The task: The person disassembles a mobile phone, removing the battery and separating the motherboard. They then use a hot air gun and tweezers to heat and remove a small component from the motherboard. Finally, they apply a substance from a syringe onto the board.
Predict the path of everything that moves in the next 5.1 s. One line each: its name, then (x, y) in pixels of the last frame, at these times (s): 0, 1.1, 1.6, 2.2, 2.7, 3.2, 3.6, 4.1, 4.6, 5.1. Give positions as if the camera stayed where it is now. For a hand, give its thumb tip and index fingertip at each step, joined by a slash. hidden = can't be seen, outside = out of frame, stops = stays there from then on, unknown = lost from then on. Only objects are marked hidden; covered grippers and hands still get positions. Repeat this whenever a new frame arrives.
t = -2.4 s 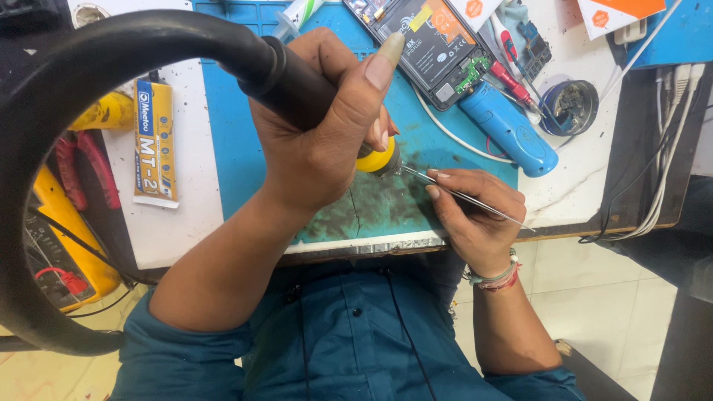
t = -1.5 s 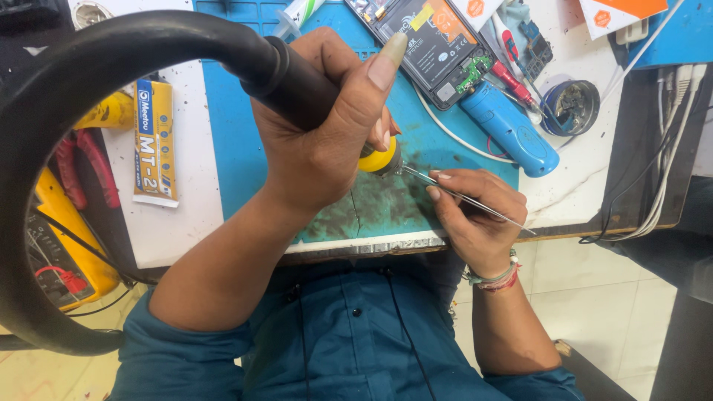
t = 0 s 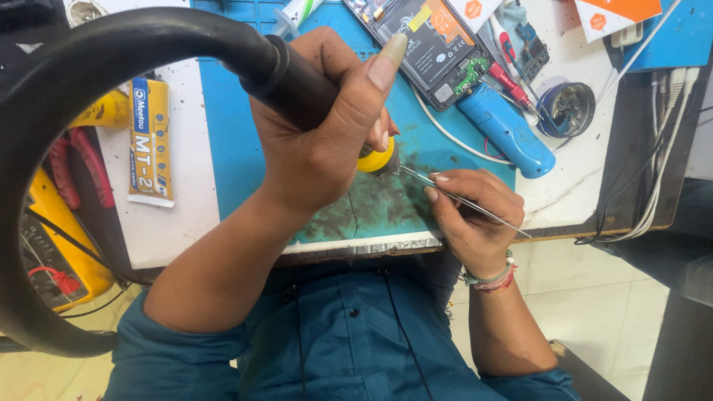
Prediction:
black hot air gun with yellow collar: (362, 145) (363, 147) (348, 147) (192, 289) (198, 309) (194, 318) (151, 326) (188, 297) (200, 292) (199, 299)
metal tweezers: (462, 199) (463, 200) (466, 194) (431, 177) (469, 182) (444, 182) (422, 191) (436, 166) stops
left hand: (389, 68)/(361, 109) (388, 72)/(364, 111) (344, 66)/(328, 107) (14, 366)/(59, 357) (26, 397)/(74, 387) outside/(75, 395) outside (30, 373)/(72, 364) (63, 356)/(96, 354) (57, 367)/(92, 365)
right hand: (432, 189)/(440, 179) (431, 189)/(438, 179) (436, 184)/(444, 172) (395, 161)/(402, 150) (432, 162)/(444, 146) (418, 168)/(432, 148) (401, 170)/(401, 145) (404, 157)/(408, 140) (400, 156)/(404, 143) (401, 155)/(403, 143)

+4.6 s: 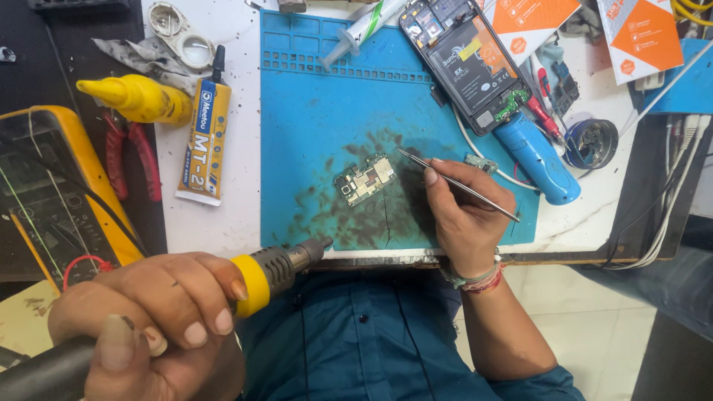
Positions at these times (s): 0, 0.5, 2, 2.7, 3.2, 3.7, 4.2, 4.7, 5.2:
black hot air gun with yellow collar: (248, 285) (248, 293) (249, 301) (247, 307) outside outside hidden hidden hidden
metal tweezers: (460, 185) (461, 185) (448, 210) (450, 208) (445, 201) (447, 210) (446, 204) stops
left hand: (125, 337)/(148, 340) (120, 348)/(144, 349) (120, 361)/(143, 358) (107, 376)/(138, 368) outside outside (283, 242)/(267, 229) (355, 205)/(337, 151) (351, 202)/(338, 153)
right hand: (431, 172)/(436, 161) (432, 172)/(435, 161) (425, 196)/(433, 182) (428, 194)/(437, 180) (422, 190)/(432, 176) (424, 197)/(432, 184) (422, 193)/(432, 178) (421, 190)/(430, 177) (419, 190)/(426, 178)

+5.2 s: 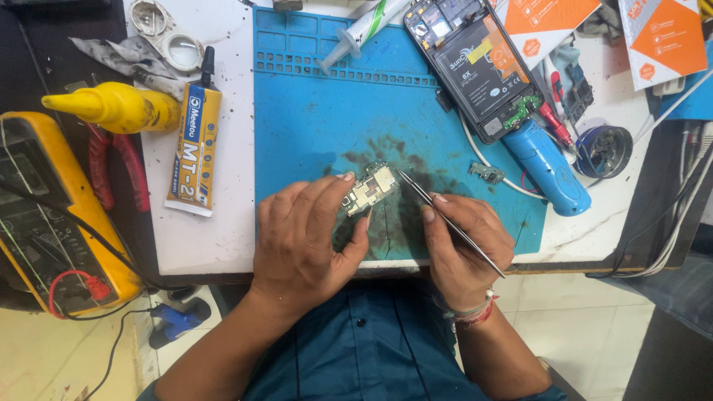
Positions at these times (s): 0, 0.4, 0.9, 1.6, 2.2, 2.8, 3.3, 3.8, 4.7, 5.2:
metal tweezers: (453, 225) (453, 226) (451, 225) (451, 224) (452, 226) (452, 225) (452, 225) (458, 223) (544, 207) (554, 217)
right hand: (430, 208)/(438, 197) (430, 208)/(439, 197) (427, 208)/(436, 197) (427, 207)/(436, 196) (427, 207)/(436, 196) (427, 207)/(436, 197) (428, 207)/(436, 196) (433, 206)/(442, 195) (557, 216)/(550, 214) (569, 221)/(558, 219)

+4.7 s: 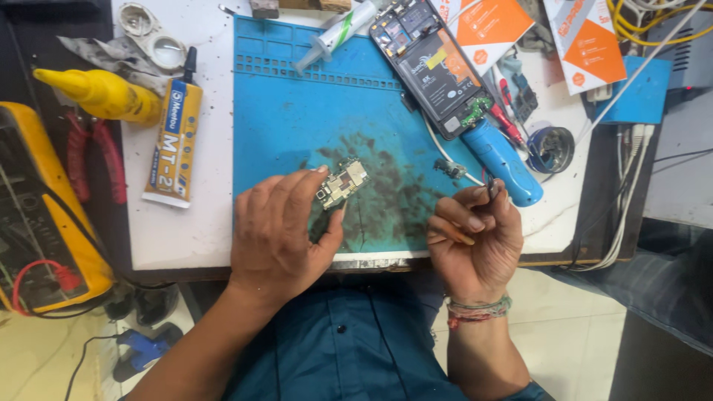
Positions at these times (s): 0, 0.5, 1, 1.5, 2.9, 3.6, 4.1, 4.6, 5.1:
metal tweezers: (495, 189) (504, 198) (464, 209) (440, 215) (437, 213) (437, 214) (446, 214) (443, 221) (441, 218)
right hand: (506, 197)/(500, 195) (517, 202)/(507, 199) (447, 200)/(454, 189) (419, 199)/(425, 190) (416, 199)/(424, 189) (416, 201)/(424, 191) (424, 201)/(436, 189) (421, 203)/(435, 193) (420, 205)/(432, 194)

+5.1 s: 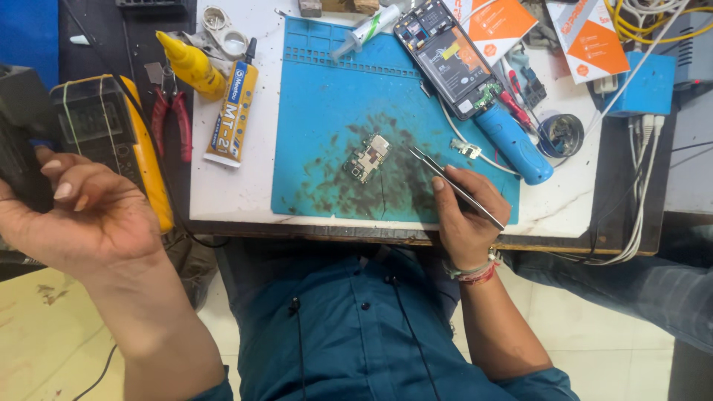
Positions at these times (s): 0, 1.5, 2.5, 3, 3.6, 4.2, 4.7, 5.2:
black hot air gun with yellow collar: (13, 139) (26, 121) (84, 223) (262, 129) (308, 93) (311, 75) (362, 70) (361, 68)
metal tweezers: (458, 189) (451, 186) (453, 187) (458, 184) (447, 183) (444, 183) (436, 182) (434, 182)
left hand: outside/(43, 169) outside/(28, 145) (70, 306)/(52, 236) (247, 165)/(201, 166) (263, 137)/(250, 142) (251, 123)/(236, 148) (327, 47)/(308, 68) (322, 52)/(304, 74)
right hand: (438, 178)/(450, 167) (429, 177)/(441, 168) (433, 177)/(443, 163) (439, 177)/(445, 165) (427, 174)/(434, 161) (423, 175)/(429, 163) (417, 174)/(424, 161) (414, 175)/(421, 161)

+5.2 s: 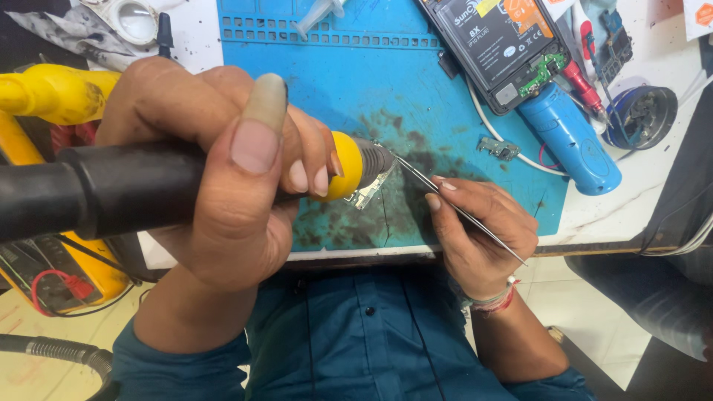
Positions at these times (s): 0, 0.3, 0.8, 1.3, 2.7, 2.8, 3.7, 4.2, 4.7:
black hot air gun with yellow collar: (340, 166) (338, 167) (338, 165) (298, 173) outside outside outside outside hidden
metal tweezers: (461, 211) (460, 211) (459, 211) (462, 211) (455, 221) (457, 225) (454, 230) (456, 230) (479, 221)
syringe with white and green label: (325, 8) (325, 8) (325, 8) (325, 8) (325, 8) (325, 8) (325, 8) (325, 8) (325, 91)
left hand: (261, 119)/(237, 155) (259, 122)/(235, 157) (263, 117)/(238, 153) (187, 169)/(168, 168) outside outside outside (296, 159)/(260, 119) (298, 119)/(287, 86)
right hand: (433, 194)/(444, 181) (432, 194)/(443, 182) (431, 195)/(441, 182) (436, 194)/(447, 184) (426, 206)/(437, 195) (425, 207)/(439, 196) (424, 211)/(436, 202) (428, 212)/(441, 204) (454, 212)/(468, 196)

